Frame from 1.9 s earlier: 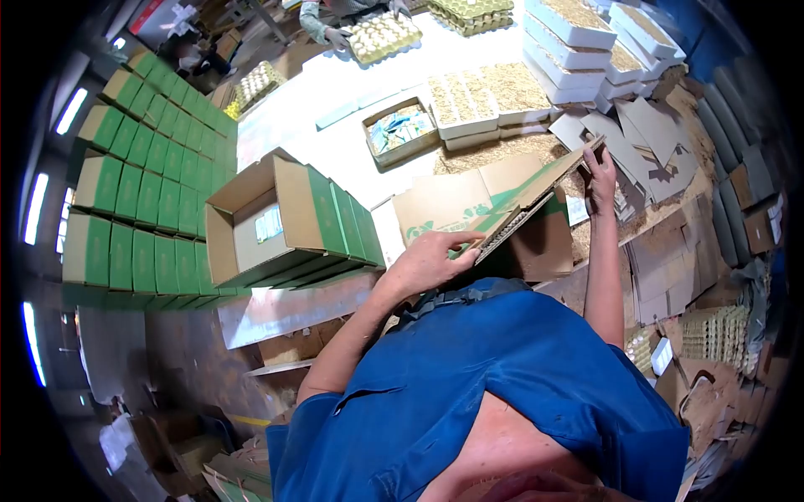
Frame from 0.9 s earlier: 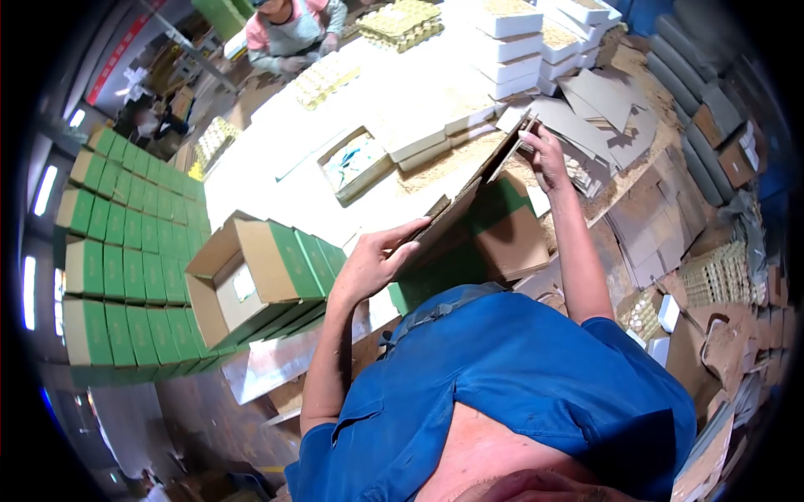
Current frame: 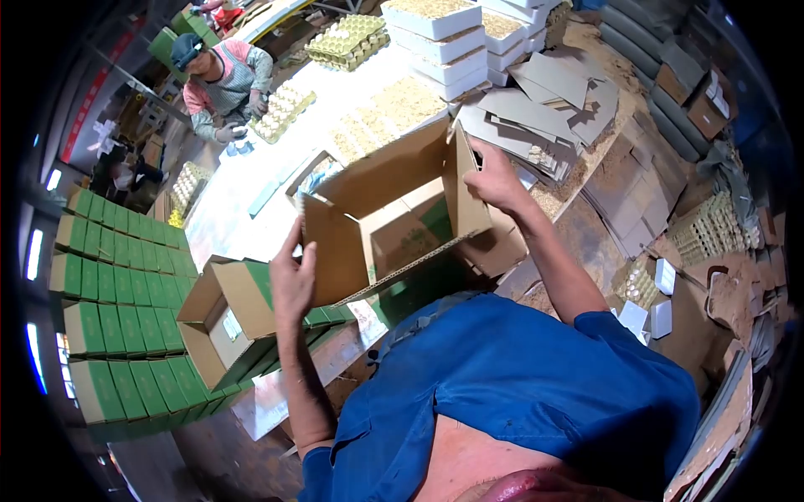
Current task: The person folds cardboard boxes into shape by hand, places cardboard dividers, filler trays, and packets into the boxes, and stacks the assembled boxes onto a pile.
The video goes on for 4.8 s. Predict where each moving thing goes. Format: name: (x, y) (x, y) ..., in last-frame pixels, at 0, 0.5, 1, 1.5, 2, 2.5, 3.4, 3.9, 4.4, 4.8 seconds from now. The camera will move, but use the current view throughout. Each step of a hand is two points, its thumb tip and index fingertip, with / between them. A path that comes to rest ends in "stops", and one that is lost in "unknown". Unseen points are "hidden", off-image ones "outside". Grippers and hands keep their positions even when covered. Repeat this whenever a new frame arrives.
green and brown cardboard box: (387, 213) (403, 225) (402, 210) (388, 228) (410, 230) (409, 251) (398, 252) (400, 254) (406, 250) (396, 245)
white foam tray with husk filler: (364, 128) (364, 128) (364, 128) (364, 128) (364, 128) (364, 128) (364, 128) (364, 128) (367, 145) (367, 147)
left hand: (313, 246)/(300, 217) (355, 223)/(338, 201) (373, 272)/(356, 241) (367, 257)/(309, 239) (370, 255)/(341, 235) (323, 253)/(339, 251) (352, 273)/(338, 259) (353, 281)/(335, 266) (356, 282)/(336, 273) (350, 281)/(327, 271)
right hand: (470, 172)/(460, 146) (429, 190)/(427, 167) (437, 199)/(423, 184) (386, 166)/(384, 157) (478, 239)/(460, 197) (448, 229)/(437, 184) (380, 154)/(390, 155) (385, 141)/(389, 143) (398, 147)/(405, 148) (391, 147)/(397, 153)

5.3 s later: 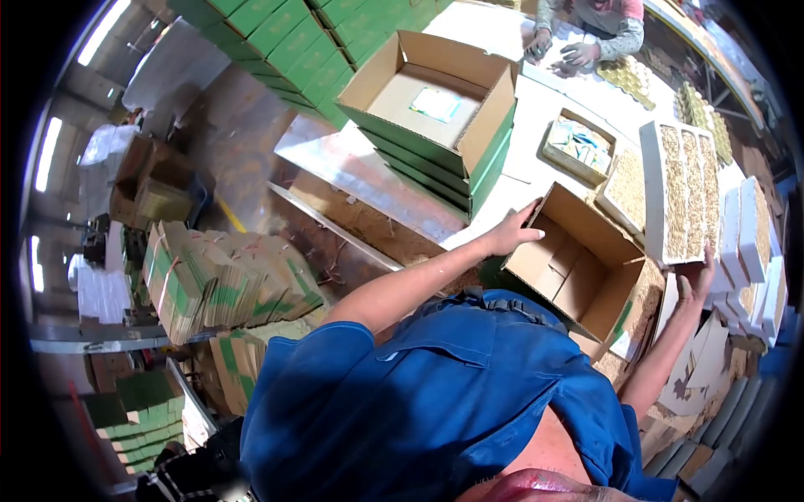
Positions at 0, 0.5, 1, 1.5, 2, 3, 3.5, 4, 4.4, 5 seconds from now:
green and brown cardboard box: (572, 266) (543, 255) (534, 301) (568, 271) (574, 274) stops
white foam tray with husk filler: (681, 192) (606, 280) (574, 261) (564, 270) (568, 269) (563, 281) (563, 281) (563, 281) (563, 281) hidden
grey cardboard divider sheet: hidden hidden hidden hidden hidden (683, 311) (688, 309) (707, 294) (677, 271) (579, 279)
small blue and white packet: hidden hidden hidden hidden hidden hidden hidden hidden (556, 141) (586, 147)
left hand: (542, 236)/(541, 196) (545, 230)/(546, 200) (534, 209)/(541, 217) (550, 220)/(566, 183) (561, 199)/(567, 180) (561, 137)/(558, 134) (554, 134)/(554, 132) (556, 140)/(550, 139) (556, 139)/(552, 136) (583, 136)/(579, 133)
right hand: (706, 242)/(693, 229) (667, 291)/(652, 278) (624, 263)/(621, 256) (613, 284)/(611, 287) (626, 275)/(633, 264) (666, 334)/(680, 331) (677, 315)/(685, 313) (701, 318)/(704, 313) (671, 290)/(677, 286) (553, 301)/(557, 297)

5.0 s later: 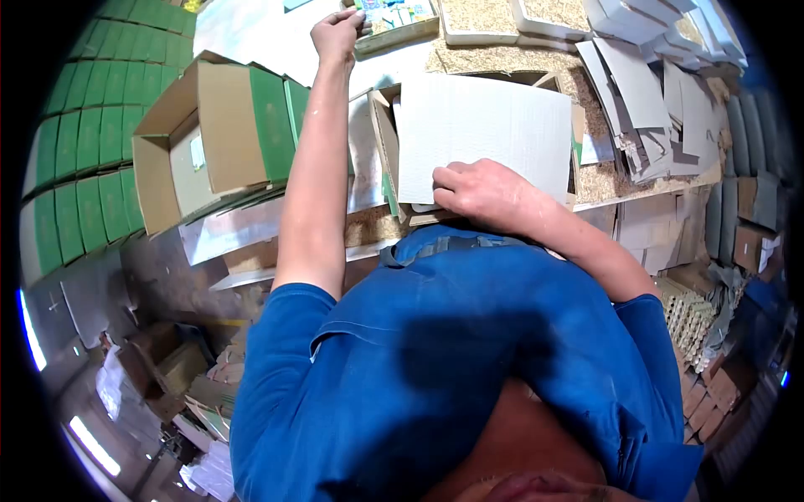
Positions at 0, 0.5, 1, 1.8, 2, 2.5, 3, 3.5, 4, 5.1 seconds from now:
green and brown cardboard box: (471, 148) (471, 148) (471, 148) (471, 148) (470, 139) (459, 140) (466, 125) (214, 109) (163, 173) (172, 147)
grey cardboard divider sheet: (485, 138) (464, 167) (476, 149) (146, 173) stops
small blue and white packet: (374, 18) (408, 49) (409, 50) (152, 161) stops
left hand: (361, 12)/(356, 13) (394, 70)/(391, 66) (396, 73)/(393, 72) (410, 130)/(407, 92) (386, 138)/(391, 123) (421, 154)/(399, 121) (333, 191)/(338, 173) (149, 249)/(156, 215) (157, 241)/(168, 221) (222, 246)/(227, 231)
right hand: (457, 206)/(457, 199) (468, 202)/(462, 191) (413, 160)/(410, 146) (608, 139)/(605, 123) (541, 138)/(540, 122) (514, 132)/(522, 109) (545, 135)/(527, 129) (267, 39)/(259, 47) (199, 98)/(216, 84) (510, 97)/(528, 86)

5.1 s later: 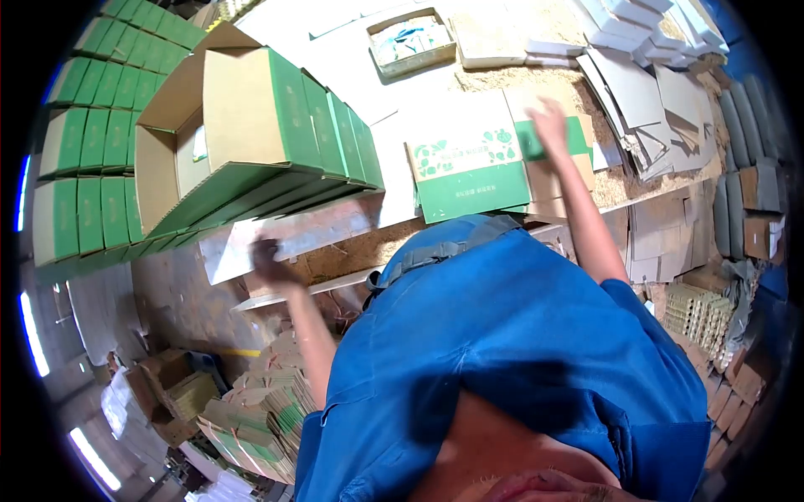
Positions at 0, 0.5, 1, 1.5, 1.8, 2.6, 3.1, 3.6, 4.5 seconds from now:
green and brown cardboard box: (496, 157) (497, 154) (511, 129) (519, 133) (530, 134) (497, 132) (490, 137) (490, 149) (468, 155)
left hand: (257, 249)/(261, 235) (423, 182)/(414, 168) (418, 149)/(419, 143) (432, 153)/(440, 148) (466, 165)/(460, 156) (511, 209)/(506, 137) (477, 142)/(417, 87) (475, 141)/(452, 94) (400, 115)/(411, 132)
right hand: (526, 109)/(539, 99) (579, 147)/(587, 137) (640, 104)/(624, 97) (624, 93)/(621, 86) (623, 99)/(620, 91) (556, 97)/(565, 83) (585, 74)/(582, 55) (589, 139)/(589, 114) (559, 206)/(570, 152)

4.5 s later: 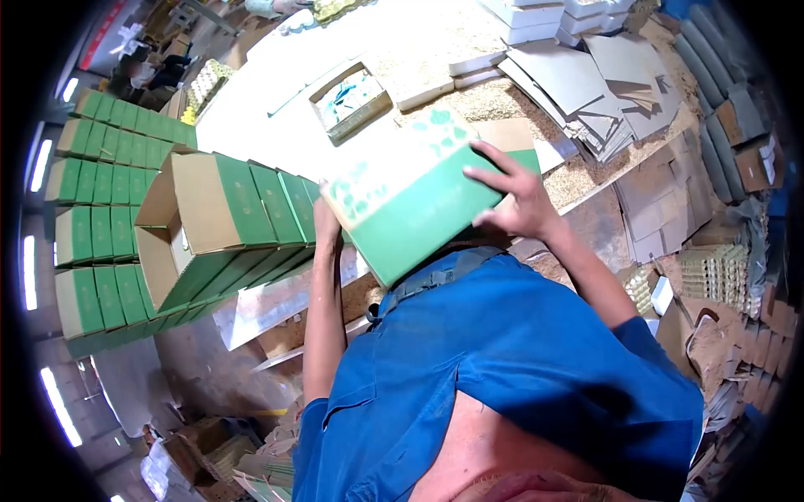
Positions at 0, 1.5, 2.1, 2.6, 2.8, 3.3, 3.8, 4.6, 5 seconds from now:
green and brown cardboard box: (412, 195) (424, 168) (425, 167) (425, 196) (435, 213) (422, 171) (425, 166) (429, 165) (427, 172)
white foam tray with husk filler: (471, 38) (454, 55) (452, 51) (441, 123) (424, 145) (418, 160) (432, 169) stops
grey cardboard divider sheet: (559, 78) (559, 78) (559, 78) (559, 78) (559, 78) (559, 78) (559, 78) (566, 67) (457, 74)
left hand: (332, 181)/(351, 190) (376, 192)/(375, 186) (377, 190)/(373, 177) (373, 184)/(371, 170) (368, 188)/(373, 176) (358, 182)/(376, 176) (366, 185)/(376, 183) stops
right hand: (472, 225)/(468, 170) (466, 77)/(473, 83) (488, 55)/(482, 58) (513, 117)/(499, 117) (488, 140)/(480, 141) (460, 161)/(460, 149) (503, 98)/(491, 90) (580, 87)/(576, 84) (527, 30)/(515, 21)

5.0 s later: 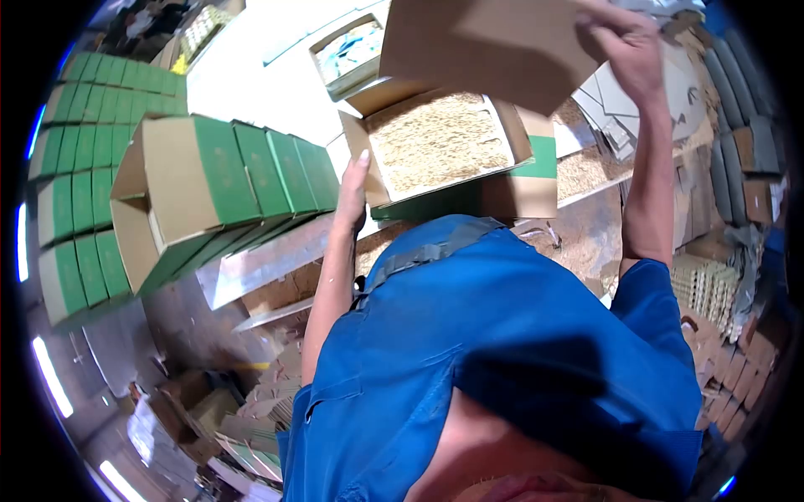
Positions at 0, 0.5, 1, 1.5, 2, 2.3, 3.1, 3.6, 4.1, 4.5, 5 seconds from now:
green and brown cardboard box: (435, 144) (435, 135) (435, 138) (435, 138) (435, 138) (435, 138) (435, 138) (432, 138) (428, 155) (277, 53) (137, 234)
grey cardboard divider sheet: (490, 44) (426, 146) (429, 142) (429, 140) (429, 140) (429, 140) (429, 140) (429, 140) (429, 140) hidden hidden
small blue and white packet: hidden hidden hidden hidden (327, 64) (323, 41) (408, 151) hidden hidden hidden hidden
left hand: (360, 153)/(370, 151) (351, 149)/(358, 137) (339, 63)/(328, 64) (326, 68)/(324, 71) (322, 65)/(319, 65) (317, 49)/(315, 45) (329, 143)/(329, 131) (403, 165)/(382, 132) (348, 186)/(345, 163) (148, 316)/(137, 310) (144, 295)/(150, 274)
right hand: (585, 15)/(571, 0) (446, 107)/(431, 92) (449, 154)/(438, 120) (445, 144)/(433, 115) (447, 144)/(435, 117) (445, 146)/(432, 118) (530, 95)/(527, 78) (469, 131)/(477, 102) (500, 151)/(487, 152) (415, 9)/(348, 38) (148, 177)/(192, 159)

